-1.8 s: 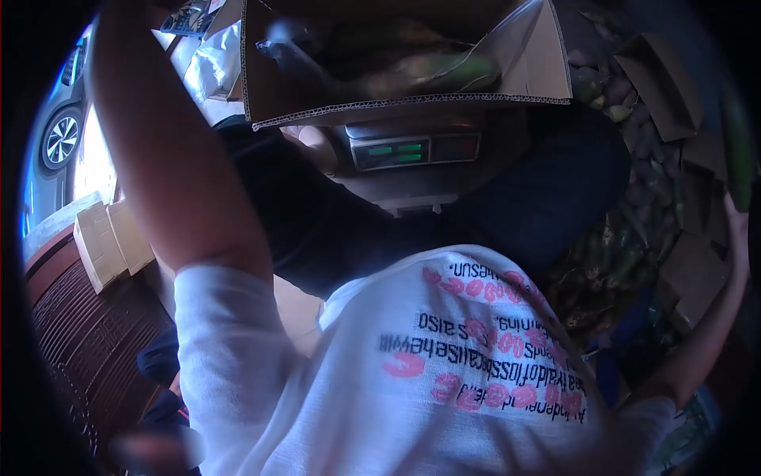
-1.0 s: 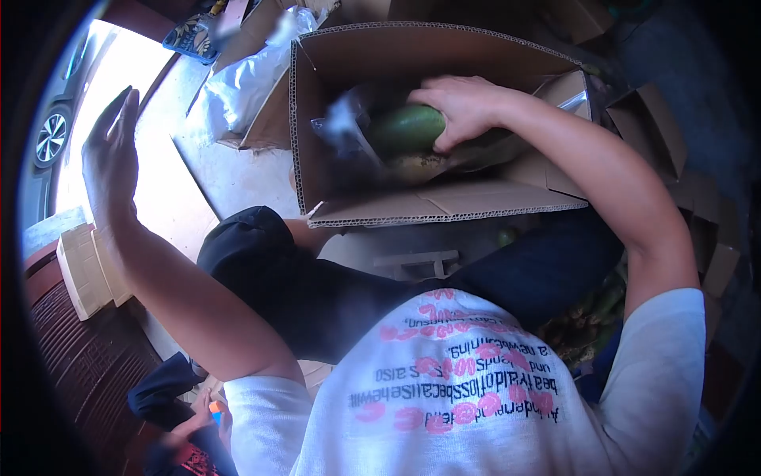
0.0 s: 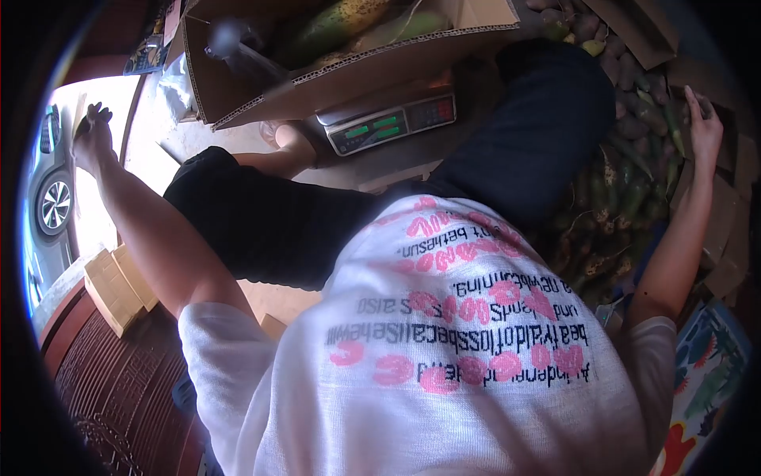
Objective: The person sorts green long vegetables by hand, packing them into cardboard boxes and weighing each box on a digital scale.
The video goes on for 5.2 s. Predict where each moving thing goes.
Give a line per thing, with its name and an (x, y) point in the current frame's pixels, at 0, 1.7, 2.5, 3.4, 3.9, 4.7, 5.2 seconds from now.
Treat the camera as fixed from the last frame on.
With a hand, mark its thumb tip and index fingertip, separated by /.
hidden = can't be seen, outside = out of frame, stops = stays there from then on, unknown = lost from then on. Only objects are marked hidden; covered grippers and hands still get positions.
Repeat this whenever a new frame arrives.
long curved green radish: hidden (563, 143) (563, 143) (563, 143) (562, 135) (637, 166) (635, 168)
left hand: (97, 106)/(100, 111) (91, 70)/(97, 54) (139, 35)/(136, 19) (109, 58)/(104, 46) (135, 28)/(123, 16) (662, 113)/(659, 88) (631, 128)/(621, 100)
right hand: (687, 88)/(690, 91) (687, 139)/(702, 103) (576, 214)/(575, 189) (549, 171)/(552, 153) (555, 150)/(570, 138) (643, 182)/(623, 165) (619, 182)/(625, 167)

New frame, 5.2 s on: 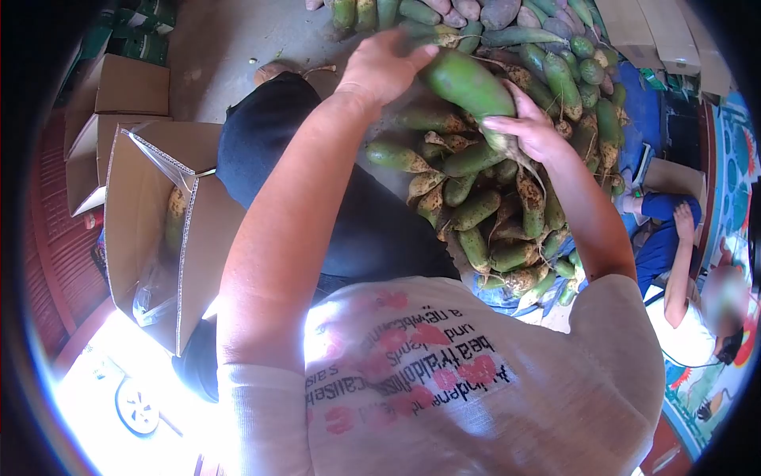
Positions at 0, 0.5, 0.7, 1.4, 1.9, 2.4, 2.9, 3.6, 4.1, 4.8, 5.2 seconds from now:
long curved green radish: (473, 93) (425, 91) (433, 92) (433, 92) (433, 92) hidden hidden hidden hidden hidden hidden
thick green radish with pale root end: (531, 88) (531, 88) (531, 88) (521, 55) (466, 101) (470, 74) (492, 33) (106, 234) (177, 238) (178, 248) (178, 239)
left hand: (427, 52)/(397, 31) (328, 7)/outside (342, 12)/outside (377, 22)/(370, 0) (458, 29)/(437, 33) (409, 54)/(411, 49) (440, 39)/(434, 21) (79, 322)/(67, 316) (86, 345)/(75, 345) (85, 343)/(74, 340) (100, 340)/(89, 339)
right hand: (484, 117)/(491, 81) (436, 108)/(444, 81) (494, 98)/(508, 73) (529, 54)/(517, 29) (497, 121)/(449, 101) (486, 117)/(481, 46) (543, 69)/outside (103, 210)/(84, 223) (185, 231)/(159, 235) (182, 260)/(165, 242) (109, 209)/(101, 193)

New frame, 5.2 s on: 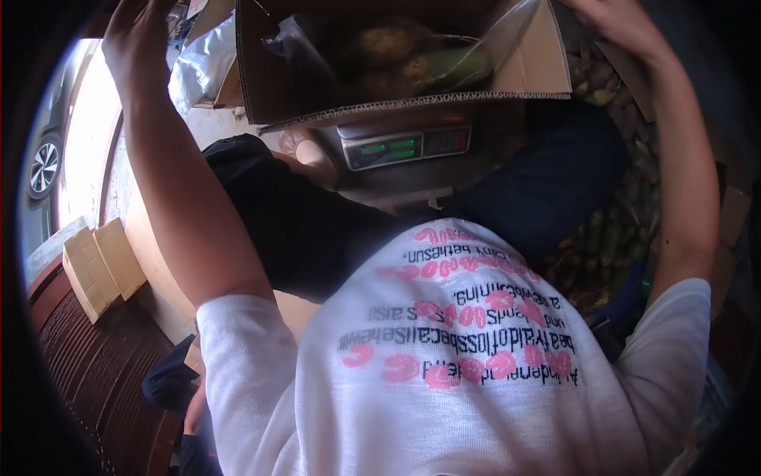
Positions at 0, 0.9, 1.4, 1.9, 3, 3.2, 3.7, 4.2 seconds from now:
clear plastic bag of radishes: (386, 59) (386, 59) (400, 54) (402, 48) (426, 58) (417, 66) stops
right hand: outside (591, 52)/(582, 41) outside outside (448, 10)/outside (422, 32)/(393, 9) (410, 46)/(384, 23) (443, 22)/(445, 24)

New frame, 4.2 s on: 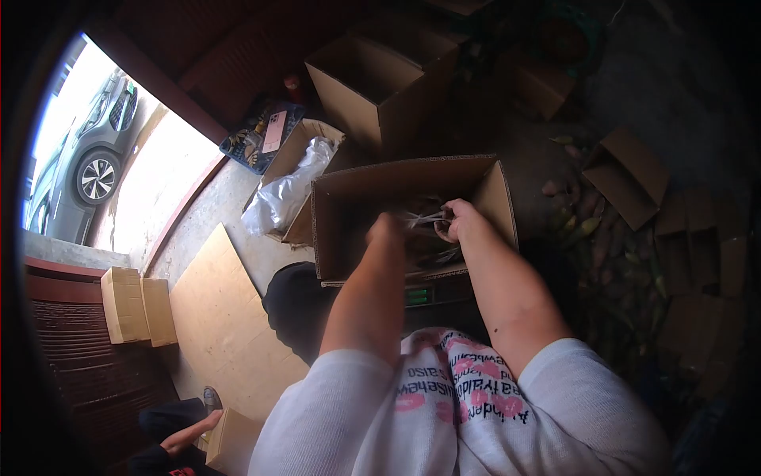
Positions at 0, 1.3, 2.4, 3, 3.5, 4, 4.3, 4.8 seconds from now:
clear plastic bag of radishes: (426, 238) (430, 240) (422, 245) (393, 247) (233, 388) (228, 352) (220, 348) hidden
cardboard box of radishes: (413, 220) (413, 220) (408, 224) (376, 239) (232, 382) (236, 361) (221, 421) (221, 421)
left hand: (394, 215)/(399, 218) (416, 208)/(417, 212) (323, 195)/(290, 208) (292, 233)/(285, 232) (147, 336)/(143, 335) (186, 379)/(178, 381) (160, 353)/(151, 356) (243, 218)/(240, 211)
right hand: (443, 206)/(444, 209) (430, 218)/(414, 213) (493, 208)/(518, 207) (491, 193)/(500, 178) (276, 296)/(295, 273) (250, 339)/(256, 337) (233, 284)/(235, 270) (607, 162)/(610, 155)

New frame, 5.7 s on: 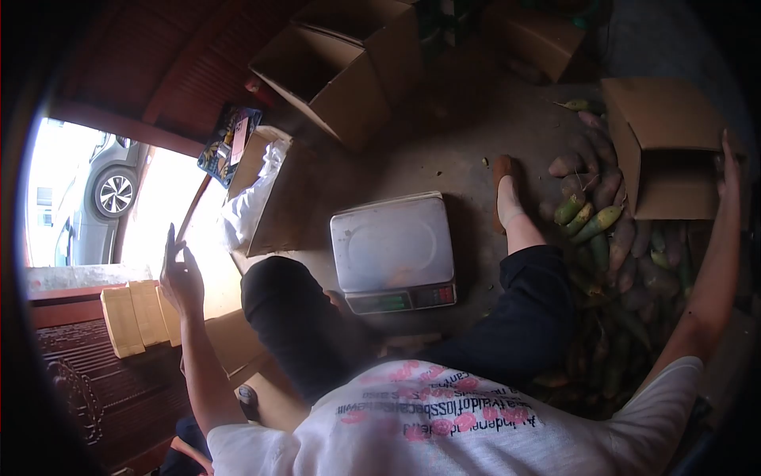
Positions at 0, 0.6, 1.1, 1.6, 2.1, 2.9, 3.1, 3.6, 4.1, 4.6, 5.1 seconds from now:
empty cardboard box: (668, 149) (417, 187) (373, 233) (365, 242) stops
empty clear plastic bag: hidden hidden (230, 220) (226, 220) (193, 204) (214, 141) (226, 128) (268, 97) (308, 110) (190, 173) (194, 195)
left hand: (184, 248)/(174, 227) (165, 276)/(155, 263) (210, 244)/(201, 239) (200, 239)/(201, 237) (158, 184)/(151, 169) (259, 191)/(260, 178) (222, 172)/(222, 160) (207, 149)/(247, 140) (218, 153)/(244, 143) (148, 173)/(160, 172) (161, 189)/(171, 205)
right hand: (720, 132)/(721, 137) (355, 275)/(324, 276) (310, 332)/(295, 322) (217, 241)/(211, 234) (178, 173)/(180, 162) (151, 65)/(153, 75) (154, 42)/(155, 53) outside outside/(332, 4) (226, 67)/(242, 49) (176, 206)/(177, 195)

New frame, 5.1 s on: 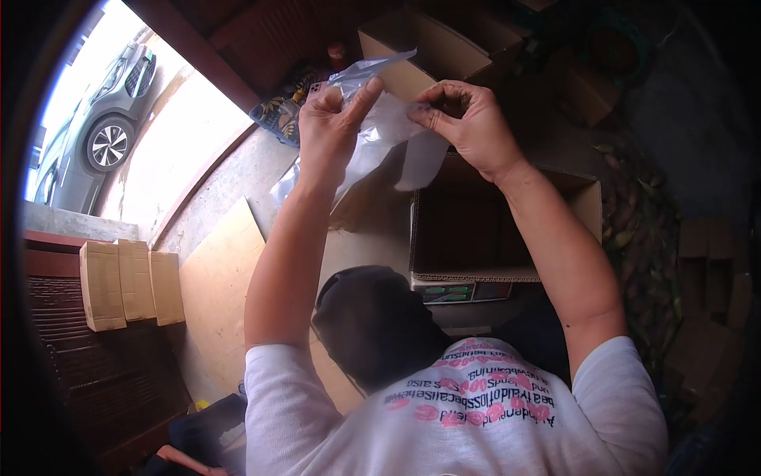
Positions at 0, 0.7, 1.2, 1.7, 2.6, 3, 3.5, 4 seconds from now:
empty clear plastic bag: (383, 119) (387, 93) (483, 79) (521, 158) (538, 218) (552, 239) (559, 230) (524, 229)
left hand: (376, 86)/(365, 114) (340, 76)/(350, 93) (551, 113)/(529, 113) (461, 66)/(474, 78) (516, 172)/(521, 151) (599, 210)/(595, 213) (581, 191)/(573, 199) (524, 225)/(516, 206)
right hand: (413, 116)/(414, 104) (412, 139)/(436, 121) (558, 130)/(556, 131) (595, 227)/(601, 215) (640, 218)/(638, 217) (613, 205)/(612, 198) (589, 183)/(590, 185) (588, 194)/(585, 190)

